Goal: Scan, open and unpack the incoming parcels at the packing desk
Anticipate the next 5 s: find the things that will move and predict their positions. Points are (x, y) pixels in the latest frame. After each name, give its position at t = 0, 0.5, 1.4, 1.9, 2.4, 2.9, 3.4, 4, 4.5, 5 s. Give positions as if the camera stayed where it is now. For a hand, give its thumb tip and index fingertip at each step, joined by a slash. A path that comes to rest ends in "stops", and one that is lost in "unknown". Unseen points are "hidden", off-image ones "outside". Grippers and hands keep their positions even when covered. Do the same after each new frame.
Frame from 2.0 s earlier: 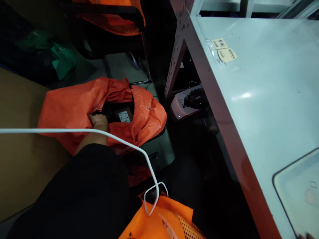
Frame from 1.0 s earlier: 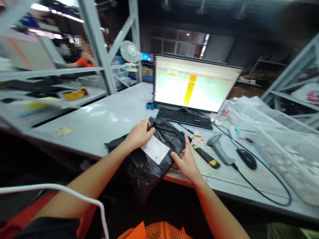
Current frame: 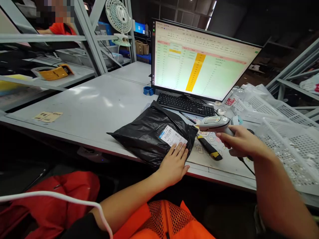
black plastic mailer bag: (155, 135) (155, 135) (155, 135) (155, 135) (137, 101) (149, 114) (162, 144) (157, 144) (156, 146) (153, 149)
grey barcode scanner: (219, 127) (215, 129) (226, 140) stops
black and yellow utility knife: (209, 148) (209, 148) (209, 148) (209, 148) (212, 140) (170, 128) (207, 145) (213, 150) stops
left hand: (190, 166)/(187, 150) (164, 179)/(174, 145) (143, 148)/(151, 137) (139, 151)/(151, 139) (104, 93)/(104, 93) (121, 108)/(119, 103) (133, 132)/(128, 137) (167, 158)/(164, 160) (172, 153)/(169, 150) (154, 192)/(157, 193)
right hand: (214, 135)/(218, 138) (212, 132)/(214, 134) (198, 116)/(201, 114) (196, 122)/(198, 118) (211, 143)/(208, 134) (173, 133)/(164, 119) (208, 146)/(204, 139) (166, 132)/(161, 126) (162, 133)/(162, 121) (157, 124)/(160, 111)

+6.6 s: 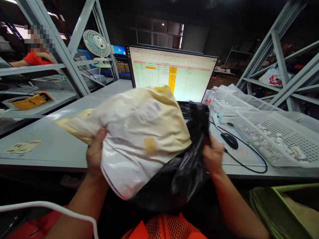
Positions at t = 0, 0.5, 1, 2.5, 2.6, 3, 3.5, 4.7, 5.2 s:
grey barcode scanner: (208, 136) (208, 136) (208, 136) (182, 127) (179, 127) (194, 129) (220, 118) (192, 139) (204, 128)
cream and frosted white pouch: (145, 138) (136, 126) (138, 137) (160, 168) stops
cream pouch with black lettering: (82, 125) (137, 160) (131, 167) (119, 162) (117, 159) (71, 108) (175, 160) (164, 152) (151, 150)
left hand: (101, 126)/(109, 120) (111, 132)/(114, 138) (145, 138)/(140, 125) (116, 186)/(123, 166) (111, 175)/(121, 165) (48, 84)/(62, 92) (150, 123)/(147, 127) (144, 126)/(139, 134) (136, 137)/(133, 133)

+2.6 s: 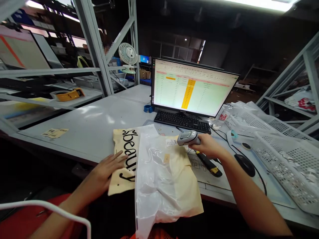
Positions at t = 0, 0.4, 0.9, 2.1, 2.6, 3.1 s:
grey barcode scanner: (190, 139) (208, 144) (238, 139) (203, 154) (216, 144) (221, 149)
cream pouch with black lettering: (126, 159) (100, 106) (182, 174) (171, 162) (159, 157) (145, 157)
left hand: (118, 174)/(128, 166) (89, 86)/(97, 92) (163, 130)/(159, 134) (157, 132)/(151, 138) (147, 141)/(144, 136) (137, 139)/(135, 138)
right hand: (190, 147)/(190, 145) (207, 151)/(205, 148) (232, 144)/(239, 148) (204, 164)/(204, 161) (215, 149)/(220, 143) (192, 134)/(194, 127)

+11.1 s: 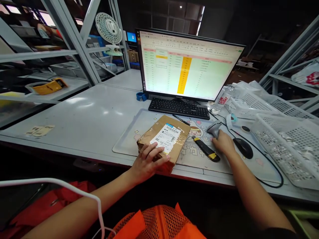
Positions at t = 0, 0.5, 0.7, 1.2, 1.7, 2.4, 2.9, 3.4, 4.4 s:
grey barcode scanner: (215, 132) (207, 116) (202, 114) (210, 128) hidden hidden hidden hidden (213, 133)
taped brown cardboard box: (164, 141) (163, 142) (161, 143) (140, 126) (138, 125) (140, 126) (140, 125) (141, 126) (142, 128)
black computer mouse: (243, 148) (243, 148) (243, 148) (243, 148) (243, 148) (243, 148) (243, 148) (243, 148) (236, 145)
left hand: (158, 159)/(167, 157) (154, 161)/(168, 159) (152, 159)/(163, 155) (132, 132)/(116, 118) (135, 134)/(120, 120) (134, 133)/(120, 121) (134, 134)/(119, 121) (135, 135)/(121, 122) (133, 136)/(120, 123)
right hand: (213, 138)/(218, 133) (207, 126)/(223, 128) (199, 123)/(211, 125) (203, 130)/(207, 126) (196, 119)/(199, 113) (189, 117)/(191, 113) (187, 118)/(189, 114) (205, 124)/(204, 118) (233, 144)/(235, 140)

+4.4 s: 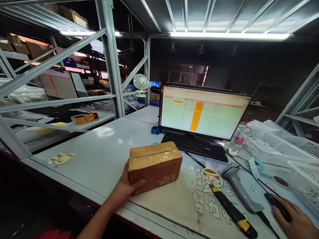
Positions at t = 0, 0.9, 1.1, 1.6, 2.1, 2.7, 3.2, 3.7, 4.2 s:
black and yellow utility knife: (233, 212) (233, 212) (233, 212) (233, 212) (233, 212) (233, 212) (228, 202) (212, 196) (210, 212)
taped brown cardboard box: (155, 166) (148, 164) (148, 163) (148, 163) (147, 164) (151, 165) (159, 175) (160, 177) (160, 181)
black computer mouse: (278, 207) (280, 205) (282, 206) (281, 205) (283, 205) (281, 205) (291, 220) stops
left hand: (145, 176)/(135, 158) (144, 173)/(137, 162) (144, 173)/(136, 161) (144, 173)/(135, 160) (144, 172)/(136, 159) (146, 174)/(138, 162) (148, 192)/(147, 173) stops
right hand: (273, 205)/(272, 198) (276, 205)/(276, 195) (277, 205)/(276, 196) (277, 205)/(275, 196) (278, 204)/(275, 195) (276, 204)/(276, 194) (232, 205)/(227, 190) (202, 173)/(200, 177) (198, 183)/(197, 190)

